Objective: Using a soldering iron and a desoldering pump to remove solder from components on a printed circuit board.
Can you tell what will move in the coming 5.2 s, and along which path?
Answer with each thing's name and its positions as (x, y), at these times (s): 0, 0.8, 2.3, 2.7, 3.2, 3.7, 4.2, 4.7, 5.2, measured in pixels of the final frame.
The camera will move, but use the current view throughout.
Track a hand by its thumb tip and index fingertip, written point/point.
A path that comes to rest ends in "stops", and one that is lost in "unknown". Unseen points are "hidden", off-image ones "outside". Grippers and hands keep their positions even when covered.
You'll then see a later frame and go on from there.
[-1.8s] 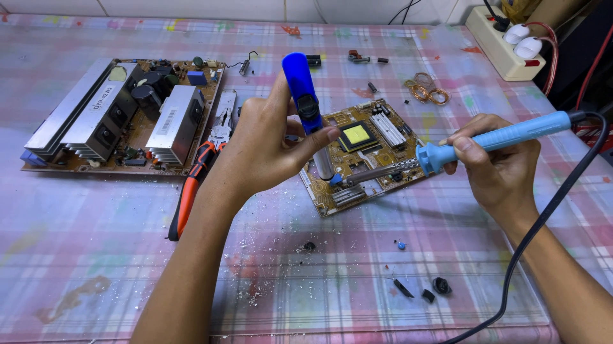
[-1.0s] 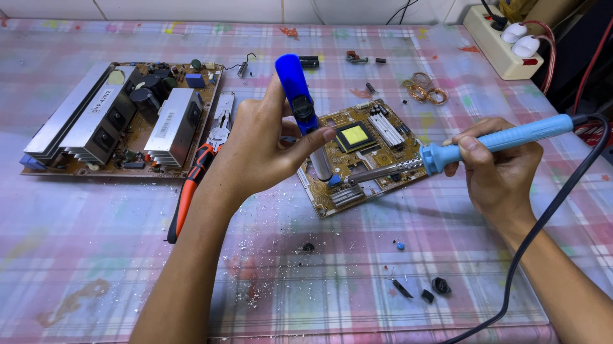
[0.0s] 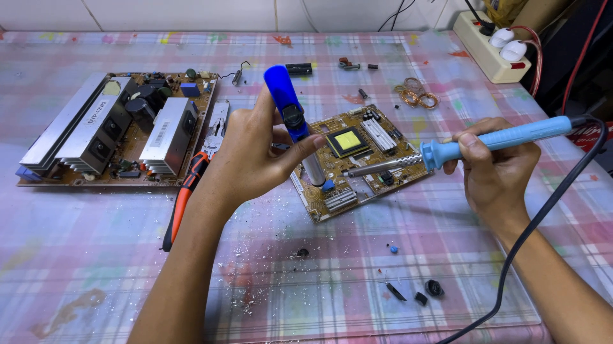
light blue soldering iron: (460, 149) (505, 131) (526, 139) (525, 138) (526, 139) (521, 141) (522, 141) (526, 130) (549, 122)
blue and silver desoldering pump: (297, 126) (296, 127) (295, 127) (295, 128) (296, 127) (295, 126) (295, 127) (298, 124) (309, 181)
left hand: (325, 141)/(297, 112) (323, 142)/(292, 114) (322, 141)/(293, 114) (322, 142)/(293, 113) (322, 142)/(293, 114) (323, 142)/(292, 113) (322, 142)/(293, 114) (323, 137)/(300, 92) (346, 219)/(336, 192)
right hand: (463, 134)/(459, 144) (512, 111)/(506, 127) (532, 113)/(529, 130) (533, 112)/(530, 128) (541, 114)/(542, 129) (528, 115)/(523, 129) (530, 116)/(525, 132) (530, 108)/(528, 123) (560, 100)/(556, 115)

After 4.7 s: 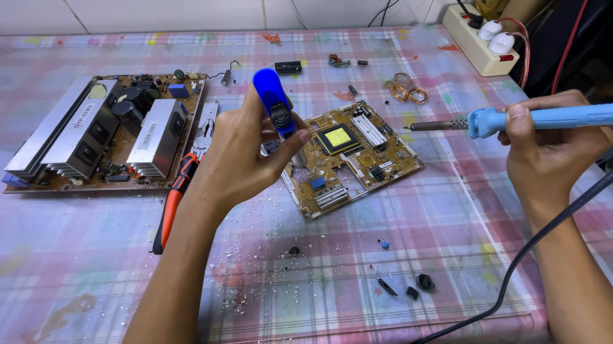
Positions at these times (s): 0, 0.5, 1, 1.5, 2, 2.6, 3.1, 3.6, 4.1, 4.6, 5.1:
light blue soldering iron: (512, 121) (535, 113) (541, 113) (580, 101) (597, 99) (602, 100) outside (607, 99) (609, 98) outside (593, 97)
blue and silver desoldering pump: (284, 121) (299, 178) (299, 181) (256, 148) (237, 110) (241, 56) (212, 11) (235, 46) (291, 94) (263, 48) (262, 216)
circuit board with yellow transformer: (345, 157) (344, 154) (341, 149) (370, 134) (348, 119) (329, 103) (296, 108) (325, 126) (361, 163) (352, 94) (351, 173)
left hand: (310, 135)/(285, 90) (337, 216)/(327, 189) (310, 188)/(320, 204) (345, 144)/(314, 157) (288, 127)/(296, 103) (267, 73)/(229, 81) (253, 37)/(218, 46) (278, 59)/(266, 66) (314, 108)/(298, 111) (283, 59)/(298, 49) (307, 216)/(320, 209)
right hand: (515, 99)/(515, 114) (544, 91)/(542, 106) (551, 89)/(548, 104) (612, 82)/(598, 92) outside/(607, 90) outside/(603, 92) outside outside/(608, 91) outside/(611, 90) outside outside/(609, 92)

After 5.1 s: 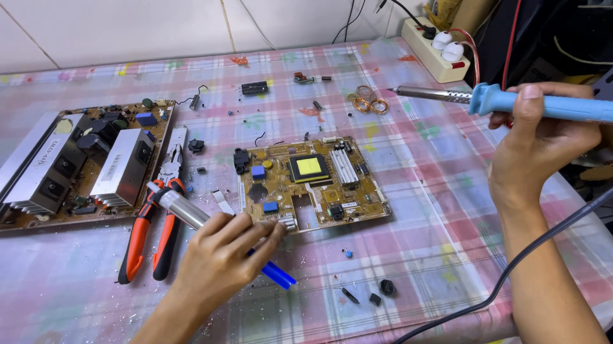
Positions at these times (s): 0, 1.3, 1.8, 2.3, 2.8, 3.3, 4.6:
light blue soldering iron: (514, 102) (521, 85) (559, 74) (540, 85) (450, 123) (379, 155) (372, 168)
blue and silver desoldering pump: (222, 236) (212, 193) (222, 53) (245, 99) (206, 56) (190, 119) (211, 129)
circuit board with yellow transformer: (311, 186) (320, 161) (295, 107) (313, 148) (310, 159) stops
left hand: (269, 232)/(280, 225) (272, 178)/(278, 166) (244, 63)/(242, 68) (263, 112)/(251, 111) (216, 62)/(219, 47) (209, 117)/(193, 99) (231, 133)/(204, 117)
right hand: (531, 84)/(529, 97) (549, 86)/(539, 82) (586, 97)/(568, 94) (578, 81)/(561, 81) (460, 107)/(456, 119) (376, 142)/(375, 151) (366, 157)/(364, 162)

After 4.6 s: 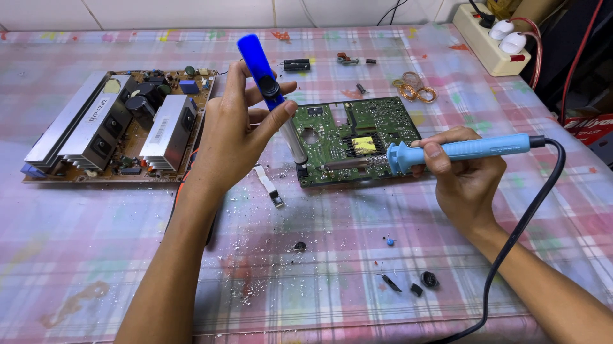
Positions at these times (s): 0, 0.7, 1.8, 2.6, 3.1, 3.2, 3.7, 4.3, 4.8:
light blue soldering iron: (431, 155) (430, 160) (429, 165) (408, 225) (413, 207) (416, 204) (418, 203) (416, 205) (423, 192)
right hand: (427, 142)/(421, 148) (424, 147)/(421, 152) (419, 155)/(428, 161) (397, 227)/(392, 220) (399, 207)/(400, 201) (403, 203)/(403, 196) (406, 204)/(403, 194) (405, 204)/(402, 198) (410, 188)/(413, 182)

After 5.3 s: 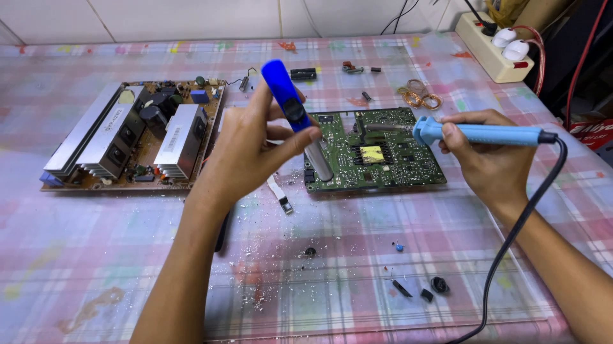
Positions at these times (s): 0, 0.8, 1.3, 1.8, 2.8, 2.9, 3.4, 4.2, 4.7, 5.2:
light blue soldering iron: (453, 132) (448, 109) (445, 169) (433, 168) stops
blue and silver desoldering pump: (300, 121) (293, 130) (275, 119) (277, 128) (282, 130) stops
left hand: (319, 134)/(296, 107) (311, 142)/(295, 106) (293, 127)/(275, 96) (298, 138)/(273, 115) (303, 143)/(273, 121) (304, 144)/(272, 123) stops
right hand: (445, 124)/(446, 121) (439, 94)/(442, 104) (437, 177)/(441, 158) (436, 158)/(434, 161) (436, 159)/(434, 166) (437, 159)/(434, 167) (436, 159)/(435, 167) (436, 158)/(436, 168) (437, 158)/(438, 169) (438, 158)/(441, 168)

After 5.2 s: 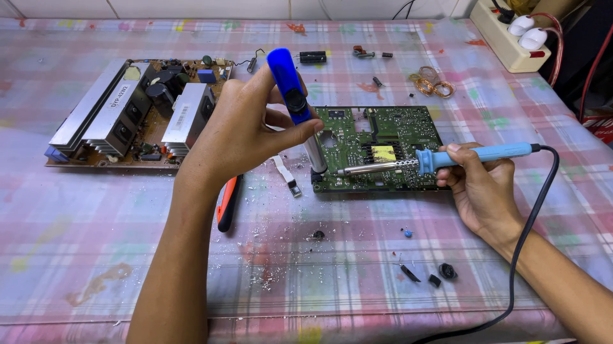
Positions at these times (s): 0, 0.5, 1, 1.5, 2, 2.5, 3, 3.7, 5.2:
light blue soldering iron: (442, 160) (440, 153) (433, 151) stops
right hand: (451, 146)/(453, 157) (449, 138)/(442, 147) (447, 138)/(443, 138) (444, 138)/(441, 133) (444, 134)/(442, 144) (442, 135)/(442, 143) (444, 134)/(444, 143) (448, 134)/(447, 146) (446, 134)/(443, 143)

